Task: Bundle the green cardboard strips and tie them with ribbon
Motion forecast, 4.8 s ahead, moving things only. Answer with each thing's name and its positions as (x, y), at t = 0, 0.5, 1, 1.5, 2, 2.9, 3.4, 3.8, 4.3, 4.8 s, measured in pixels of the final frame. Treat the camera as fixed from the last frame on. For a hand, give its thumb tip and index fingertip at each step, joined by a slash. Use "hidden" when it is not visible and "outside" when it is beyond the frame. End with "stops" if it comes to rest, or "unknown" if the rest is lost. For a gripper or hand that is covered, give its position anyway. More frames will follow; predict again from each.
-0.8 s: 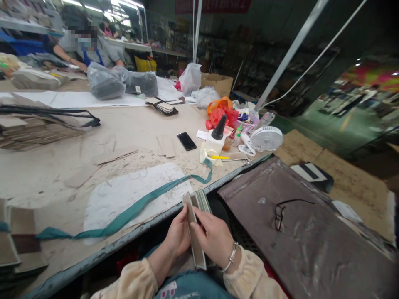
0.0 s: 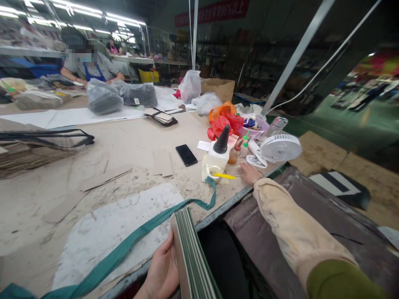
stack of green cardboard strips: (192, 256) (199, 253) (204, 265) (205, 290) outside outside (194, 286) (171, 262) (145, 229) (141, 228)
single cardboard strip: (237, 170) (241, 172) (251, 242) (236, 291) outside hidden hidden hidden hidden hidden
teal ribbon: (138, 235) (138, 235) (138, 235) (138, 235) (138, 235) (138, 235) (138, 235) (138, 235) (134, 240) (133, 242)
left hand: (178, 233)/(189, 232) (183, 228)/(196, 229) (183, 237)/(200, 238) (189, 253)/(208, 258) (186, 259)/(207, 264) (188, 259)/(210, 266) (178, 254)/(199, 250) (154, 241)/(169, 230) (117, 262)/(118, 255) (125, 253)/(130, 227)
right hand: (242, 175)/(240, 165) (242, 173)/(245, 170) (251, 227)/(246, 210) (232, 268)/(229, 242) (226, 284)/(227, 247) (206, 288)/(206, 251) (195, 294)/(213, 248) (170, 283)/(186, 226) (151, 243)/(157, 204) (138, 258)/(153, 209)

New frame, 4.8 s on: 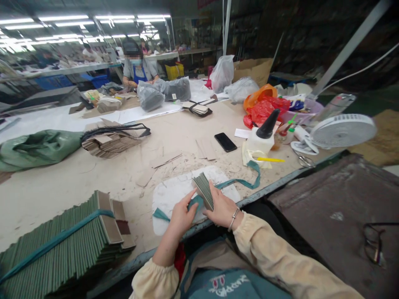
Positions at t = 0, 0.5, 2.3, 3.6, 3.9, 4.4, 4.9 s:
stack of green cardboard strips: (204, 193) (210, 196) (215, 207) (211, 214) (212, 213) (207, 208) (206, 209)
teal ribbon: (197, 202) (222, 186) (205, 187) (207, 205) (205, 210) (206, 199) (204, 197)
left hand: (199, 205)/(198, 190) (209, 205)/(214, 191) (215, 173)/(220, 167) (201, 196)/(204, 192) (199, 189)/(196, 192) (186, 197)/(185, 201) (185, 195)/(185, 199)
right hand: (205, 212)/(211, 180) (213, 211)/(213, 187) (203, 185)/(201, 187) (209, 193)/(199, 195) (212, 199)/(200, 197) (223, 198)/(218, 198) (213, 234)/(210, 208)

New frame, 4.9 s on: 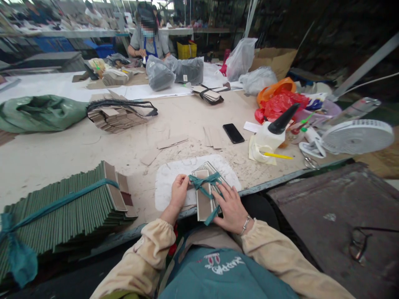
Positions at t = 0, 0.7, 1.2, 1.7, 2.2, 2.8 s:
teal ribbon: (206, 183) (209, 181) (203, 180) (207, 180) (213, 178) (224, 178)
left hand: (189, 178)/(189, 181) (203, 199)/(200, 185) (190, 180)/(187, 165) (186, 182)/(187, 177) (187, 176)/(184, 175) (211, 188)/(214, 170)
right hand: (212, 216)/(213, 192) (220, 209)/(208, 195) (219, 206)/(208, 192) (224, 186)/(221, 185) (256, 146)/(249, 157) (259, 130)/(252, 144)

